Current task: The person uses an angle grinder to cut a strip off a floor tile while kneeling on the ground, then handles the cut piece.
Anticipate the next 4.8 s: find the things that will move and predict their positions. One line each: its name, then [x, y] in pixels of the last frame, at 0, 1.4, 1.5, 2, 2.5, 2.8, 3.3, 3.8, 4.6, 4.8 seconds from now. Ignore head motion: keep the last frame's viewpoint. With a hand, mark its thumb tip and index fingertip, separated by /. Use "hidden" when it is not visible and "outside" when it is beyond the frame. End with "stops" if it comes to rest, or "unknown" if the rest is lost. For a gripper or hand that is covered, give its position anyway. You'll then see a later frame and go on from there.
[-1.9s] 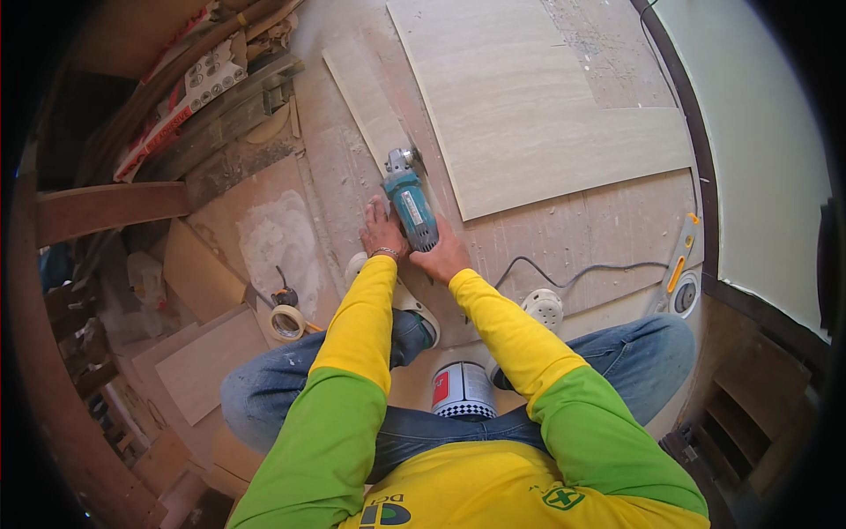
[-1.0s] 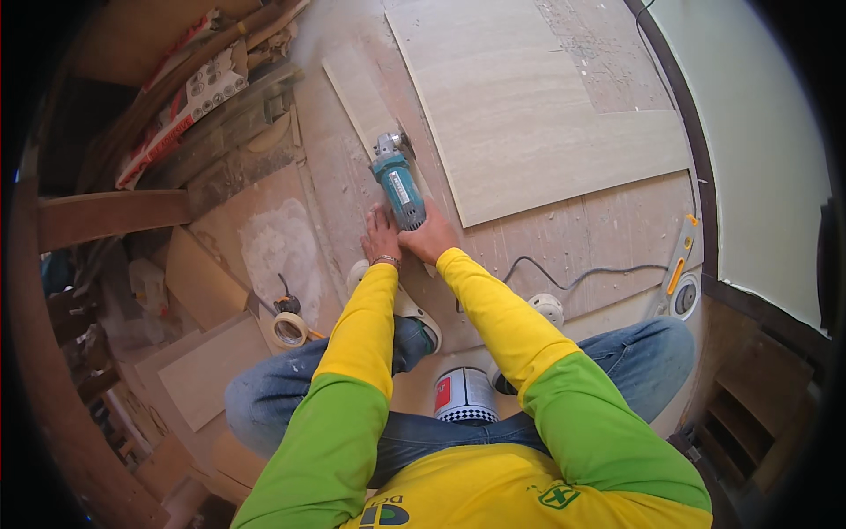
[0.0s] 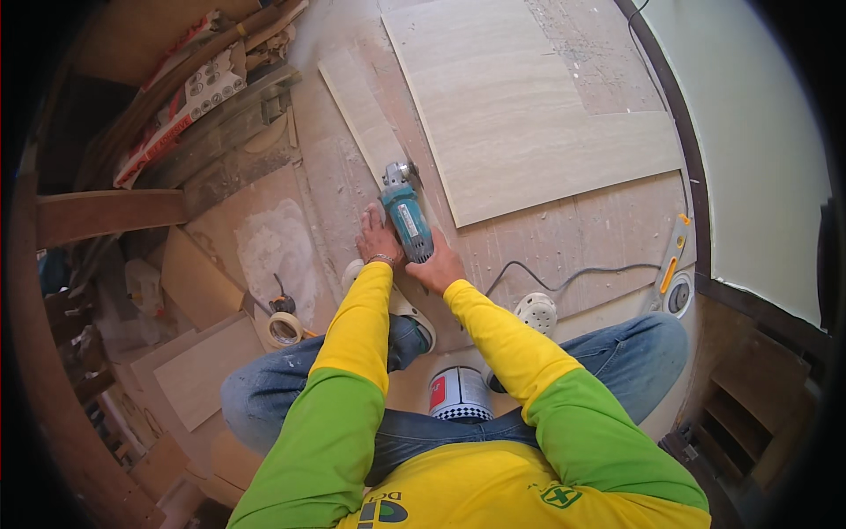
teal angle grinder: [407, 214] [550, 159] [555, 157] [556, 145] [560, 153] [558, 154] [552, 154] [549, 151] [545, 155] [534, 153]
narrow beige tile strip: [382, 152] [382, 166] [384, 168] [366, 191] [301, 176] [299, 169] [301, 169] [338, 161] [388, 176] [389, 174]
left hand: [395, 237]/[389, 209] [442, 246]/[416, 251] [439, 245]/[422, 250] [383, 208]/[384, 215] [295, 141]/[303, 152] [291, 135]/[301, 145] [293, 138]/[303, 147] [357, 175]/[362, 183] [430, 269]/[430, 268] [423, 288]/[423, 283]
right hand: [411, 260]/[431, 221] [540, 236]/[558, 188] [541, 226]/[557, 183] [532, 201]/[548, 163] [537, 201]/[551, 170] [538, 200]/[550, 170] [534, 203]/[547, 173] [532, 202]/[544, 172] [533, 212]/[544, 183] [524, 215]/[535, 184]

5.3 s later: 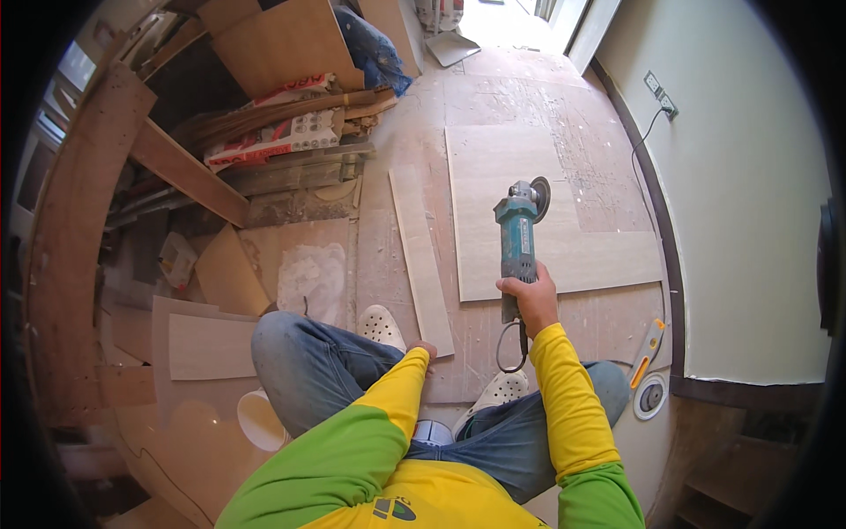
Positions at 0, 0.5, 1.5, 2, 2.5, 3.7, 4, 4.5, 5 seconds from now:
teal angle grinder: [518, 239] [511, 234] [405, 173] [401, 174] [401, 174] [405, 195] [408, 210] [412, 233] [416, 250]
left hand: [431, 355]/[430, 360] [384, 218]/[377, 195] [411, 281]/[423, 249] [410, 282]/[424, 245] unknown
right hand: [504, 278]/[517, 262] [498, 279]/[517, 257] [402, 200]/[419, 187] [399, 200]/[415, 189] [398, 202]/[415, 190] [401, 223]/[420, 209] [402, 241]/[422, 225] [405, 266]/[428, 246] [408, 281]/[431, 261]

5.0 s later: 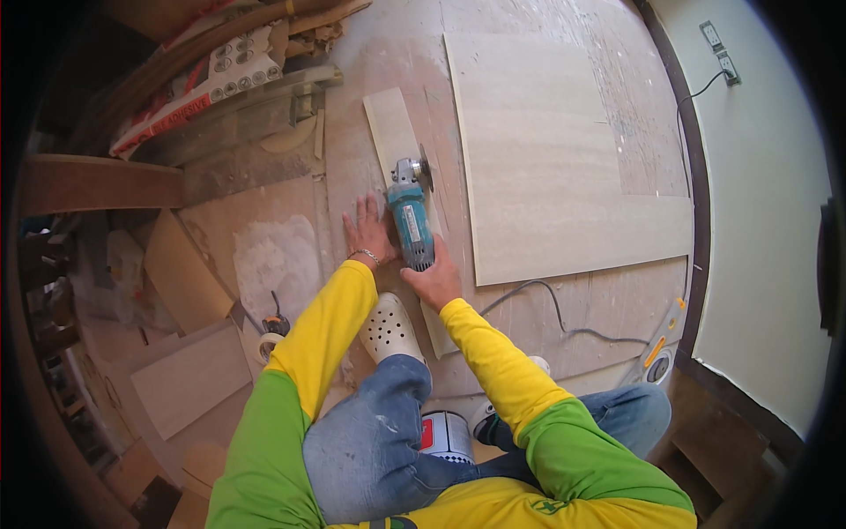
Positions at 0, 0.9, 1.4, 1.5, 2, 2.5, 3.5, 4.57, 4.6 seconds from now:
teal angle grinder: [411, 218] [421, 257] [427, 276] [428, 280] [434, 303] [469, 299] [632, 286] [614, 282] [615, 280]
narrow beige tile strip: [398, 218] [398, 218] [398, 218] [398, 218] [398, 218] [398, 218] [417, 221] [422, 276] [421, 275]
right hand: [406, 267]/[433, 230] [417, 307]/[446, 270] [422, 325]/[450, 288] [423, 329]/[451, 292] [428, 349]/[455, 313] [464, 356]/[493, 312] [597, 346]/[614, 300] [581, 332]/[596, 290] [581, 332]/[597, 290]

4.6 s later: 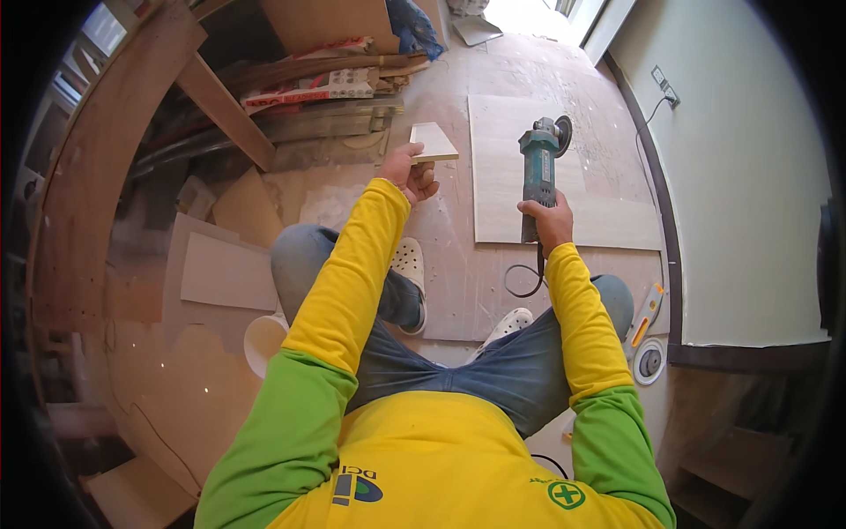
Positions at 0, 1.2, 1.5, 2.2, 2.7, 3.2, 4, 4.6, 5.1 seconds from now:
teal angle grinder: [539, 169] [537, 172] [537, 171] [534, 166] [539, 169] [543, 169] [539, 167] [647, 175] [631, 284]
narrow beige tile strip: [432, 140] [433, 159] [439, 200] [435, 212] [434, 213] [436, 205] stops
left hand: [422, 141]/[428, 153] [427, 179]/[433, 189] [445, 267]/[445, 271] [435, 299]/[441, 297] [435, 296]/[433, 297] [510, 268]/[505, 259] [529, 234]/[521, 209] [434, 162]/[426, 143] [454, 170]/[448, 152]
right hand: [524, 200]/[537, 189] [523, 206]/[536, 192] [523, 204]/[535, 193] [521, 196]/[531, 190] [524, 195]/[532, 189] [527, 195]/[535, 190] [526, 187]/[532, 184] [631, 211]/[651, 196] [616, 314]/[642, 304]

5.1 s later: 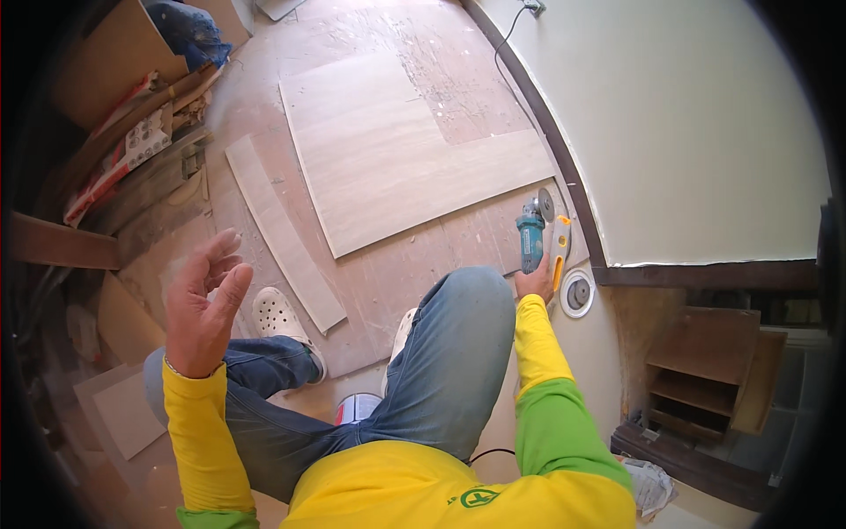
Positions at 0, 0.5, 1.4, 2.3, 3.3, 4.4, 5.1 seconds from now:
teal angle grinder: [531, 234] [516, 243] [514, 246] [514, 246] [514, 246] hidden hidden
tape measure with black strap: [199, 342] [199, 342] [199, 342] [199, 342] [205, 335] [246, 205] [266, 160]
left hand: [242, 266]/[232, 232] [253, 227]/[238, 209] [326, 289]/[319, 289] [289, 292]/[280, 291] [210, 331]/[194, 328] [217, 166]/[230, 149] [229, 207]/[221, 192]
right hand: [524, 268]/[550, 247] [502, 277]/[531, 261] [545, 308]/[537, 291] [499, 334]/[505, 333] [633, 184]/[625, 166] [240, 153]/[249, 163] [326, 86]/[335, 84]

